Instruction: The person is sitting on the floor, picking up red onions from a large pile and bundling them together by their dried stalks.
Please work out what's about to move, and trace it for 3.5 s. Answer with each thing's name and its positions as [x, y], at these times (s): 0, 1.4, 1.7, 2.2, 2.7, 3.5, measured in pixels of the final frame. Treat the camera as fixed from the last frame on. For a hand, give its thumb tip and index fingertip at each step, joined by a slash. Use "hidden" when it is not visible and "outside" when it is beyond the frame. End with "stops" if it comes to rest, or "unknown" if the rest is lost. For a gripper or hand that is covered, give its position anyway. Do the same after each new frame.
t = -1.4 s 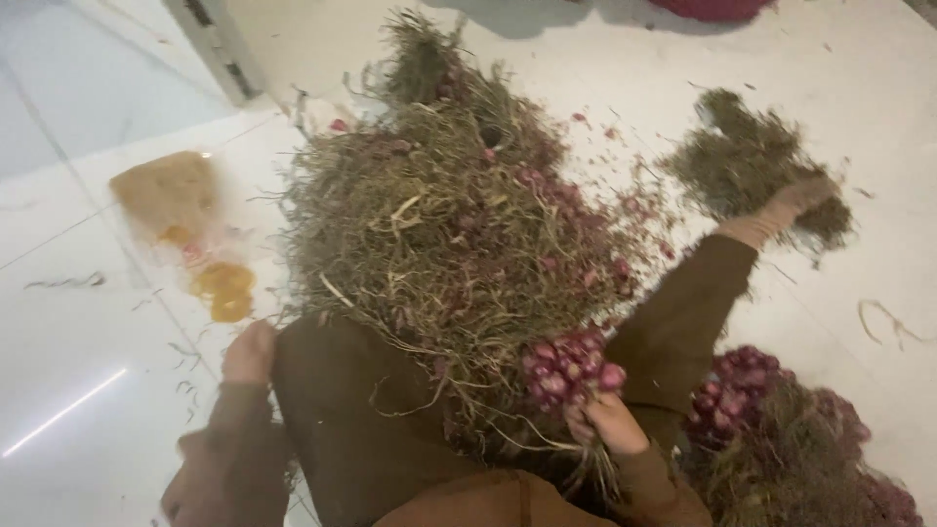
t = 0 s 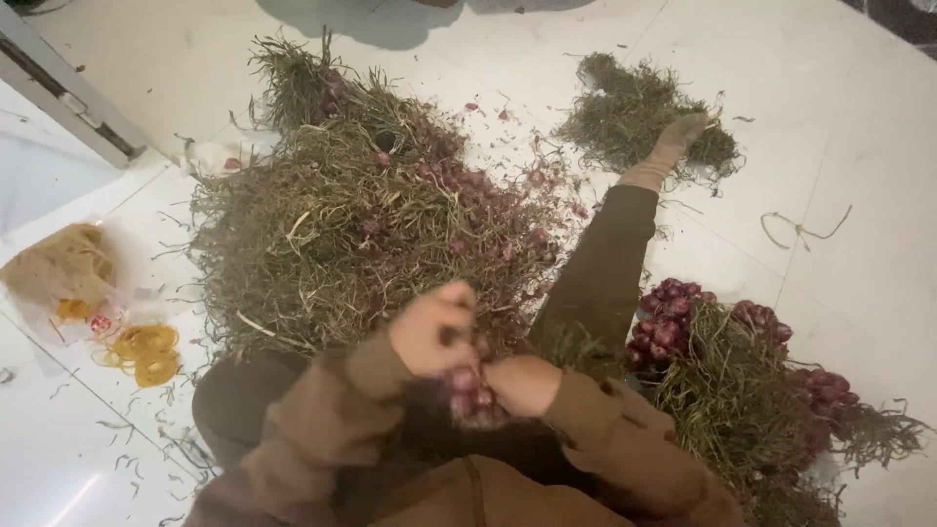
large bunch of red onions with dried stalks: [474, 395] [517, 288] [506, 297] [487, 333] [478, 319] [524, 278]
left hand: [469, 347]/[465, 347] [498, 327]/[495, 341] [522, 342]/[514, 344] [551, 389]/[531, 389] [509, 241]/[499, 251] [517, 290]/[513, 301]
right hand: [472, 390]/[476, 413] [547, 287]/[544, 275] [522, 309]/[526, 308] [507, 346]/[499, 328] [504, 324]/[506, 304] [542, 310]/[551, 304]

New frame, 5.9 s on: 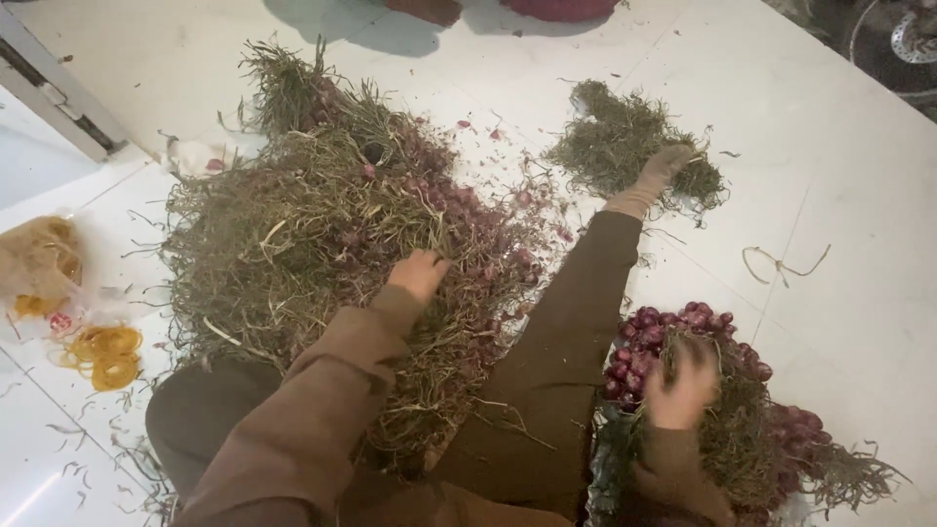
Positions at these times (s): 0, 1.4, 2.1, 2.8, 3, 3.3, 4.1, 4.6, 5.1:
small bunch of red onions with dried stalks: hidden [550, 329] [630, 400] [648, 376] [551, 348] [514, 329] [529, 323] stops
left hand: [437, 270]/[441, 271] [550, 345]/[561, 295] [598, 388]/[591, 382] [478, 345]/[490, 332] [480, 285]/[476, 289] [493, 289]/[490, 287] [473, 289]/[468, 284] [540, 308]/[543, 310] [527, 312]/[523, 307]
right hand: [659, 364]/[672, 341] [546, 351]/[568, 321] [637, 415]/[645, 384] [632, 387]/[617, 378] [540, 349]/[533, 349] [505, 338]/[508, 339] [531, 324]/[526, 335] [513, 324]/[515, 319] [529, 323]/[511, 320]

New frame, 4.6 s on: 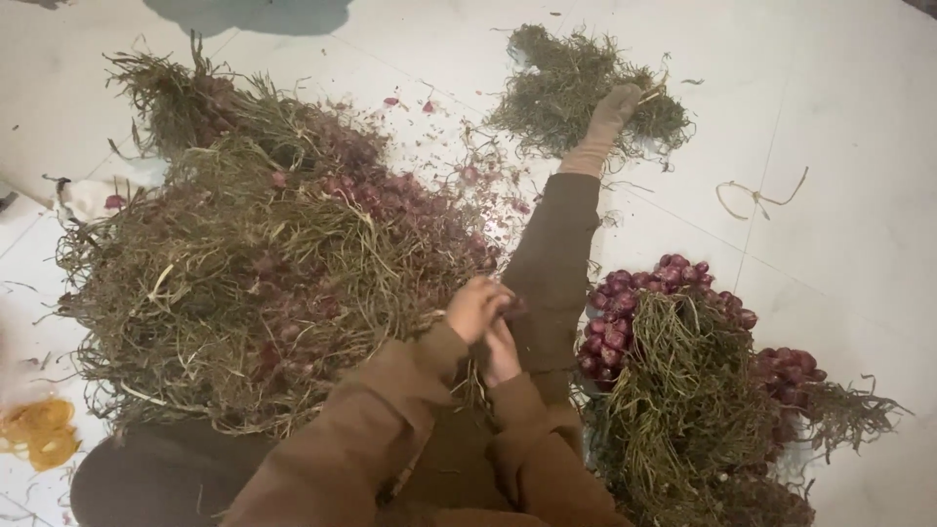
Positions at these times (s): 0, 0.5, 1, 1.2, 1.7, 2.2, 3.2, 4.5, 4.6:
small bunch of red onions with dried stalks: [505, 309] [503, 314] [495, 311] [481, 312] [462, 331] [471, 329] [486, 375] [520, 309] [519, 308]
left hand: [505, 296]/[509, 296] [493, 301]/[488, 297] [339, 199]/[332, 213] [347, 246]/[353, 235] [389, 322]/[401, 298] [456, 354]/[462, 371] [486, 373]/[491, 362] [496, 329]/[497, 323] [481, 340]/[482, 334]
right hand: [480, 316]/[483, 308] [498, 311]/[481, 309] [492, 306]/[479, 324] [477, 317]/[462, 334] [459, 328]/[452, 353] [470, 356]/[453, 351] [471, 394]/[462, 408] [518, 300]/[498, 307] [512, 306]/[501, 309]

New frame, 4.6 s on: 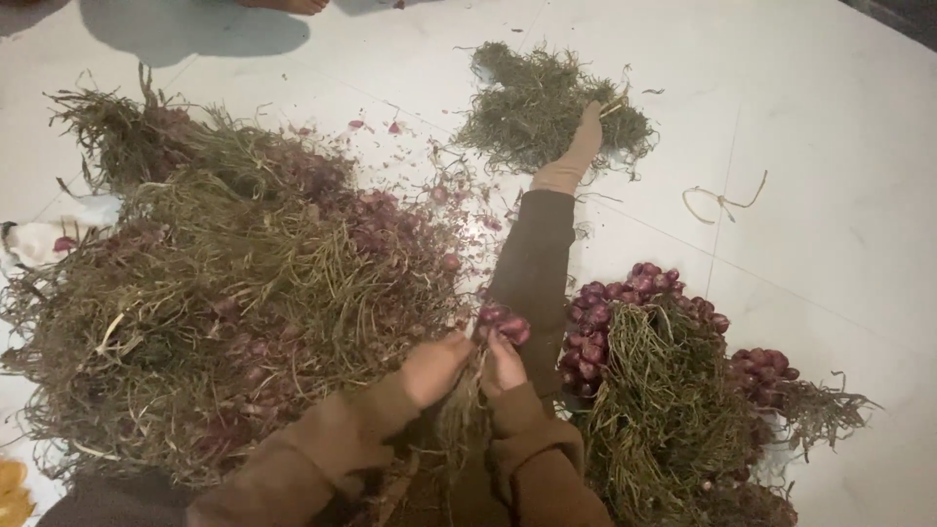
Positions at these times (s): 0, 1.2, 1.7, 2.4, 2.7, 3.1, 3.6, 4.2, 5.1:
small bunch of red onions with dried stalks: [499, 326] [502, 325] [491, 331] [598, 365] [579, 352] [517, 323] [496, 323] [487, 322] [490, 346]
left hand: [462, 362]/[463, 355] [485, 270]/[488, 266] [476, 328]/[491, 267] [414, 323]/[414, 318] [456, 299]/[456, 293] [488, 308]/[483, 295] [450, 286]/[449, 262] [482, 307]/[472, 304] [475, 272]/[483, 266]
right hand: [493, 325]/[482, 326] [493, 321]/[478, 333] [467, 333]/[467, 322] [591, 350]/[573, 362] [560, 344]/[555, 370] [503, 316]/[496, 325] [477, 328]/[475, 328] [459, 327]/[460, 336] [478, 344]/[463, 349]

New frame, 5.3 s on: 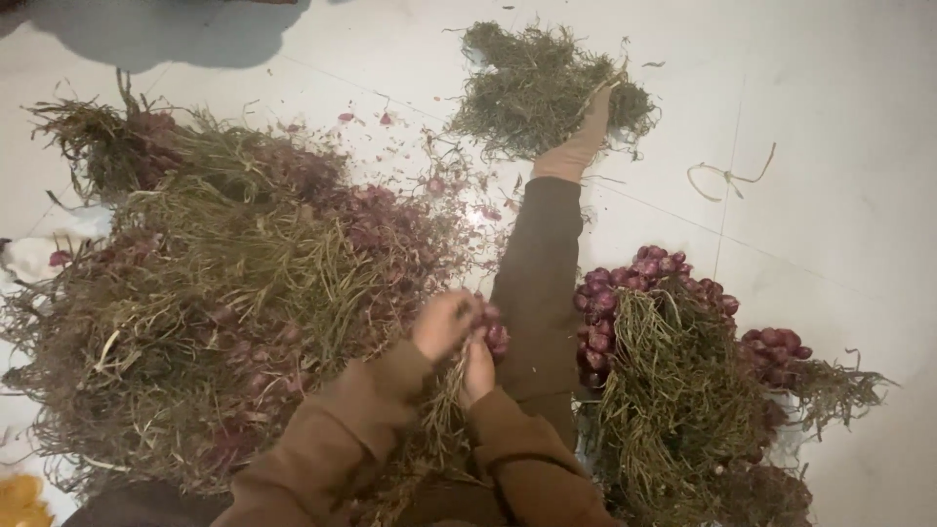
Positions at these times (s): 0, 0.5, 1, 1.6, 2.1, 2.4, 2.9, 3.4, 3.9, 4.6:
small bunch of red onions with dried stalks: [488, 329] [479, 327] [493, 343] [527, 356] [529, 332] [491, 326] [480, 323] [482, 321] stops
left hand: [481, 320]/[482, 318] [457, 346]/[457, 335] [462, 266]/[461, 238] [456, 302]/[453, 288] [440, 308]/[454, 282] [453, 322]/[449, 317] [447, 321]/[447, 326] [446, 332]/[447, 325] [431, 304]/[420, 277] [474, 317]/[476, 306]
right hand: [486, 319]/[462, 333] [471, 332]/[455, 350] [489, 332]/[471, 349] [512, 349]/[497, 358] [516, 325]/[503, 329] [474, 321]/[470, 322] [475, 324]/[466, 322] [469, 333]/[475, 331] [477, 324]/[477, 320] [484, 320]/[474, 328]

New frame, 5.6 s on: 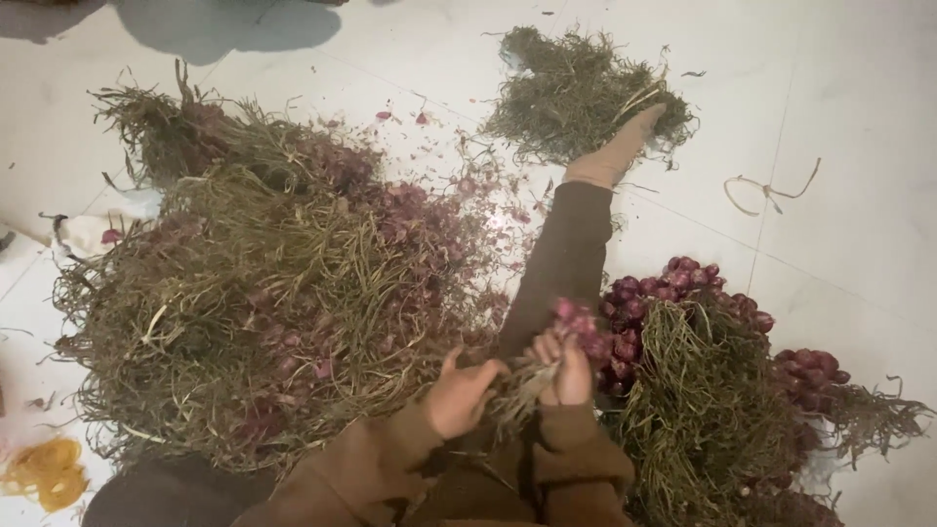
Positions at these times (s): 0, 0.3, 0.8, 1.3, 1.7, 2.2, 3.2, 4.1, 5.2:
small bunch of red onions with dried stalks: [578, 331] [742, 326] [518, 311] [511, 320] [524, 314] [514, 319] [491, 329] [603, 351] [584, 330]
left hand: [486, 387]/[500, 373] [442, 404]/[456, 397] [480, 179]/[478, 188] [477, 207]/[479, 201] [488, 319]/[476, 297] [482, 307]/[487, 300] [483, 264]/[474, 250] [530, 276]/[533, 280] [475, 343]/[482, 331]
right hand: [573, 330]/[562, 300] [738, 324]/[728, 308] [520, 318]/[505, 314] [506, 324]/[496, 333] [515, 312]/[509, 327] [503, 322]/[498, 334] [477, 345]/[478, 342] [591, 351]/[568, 361] [582, 332]/[564, 341]

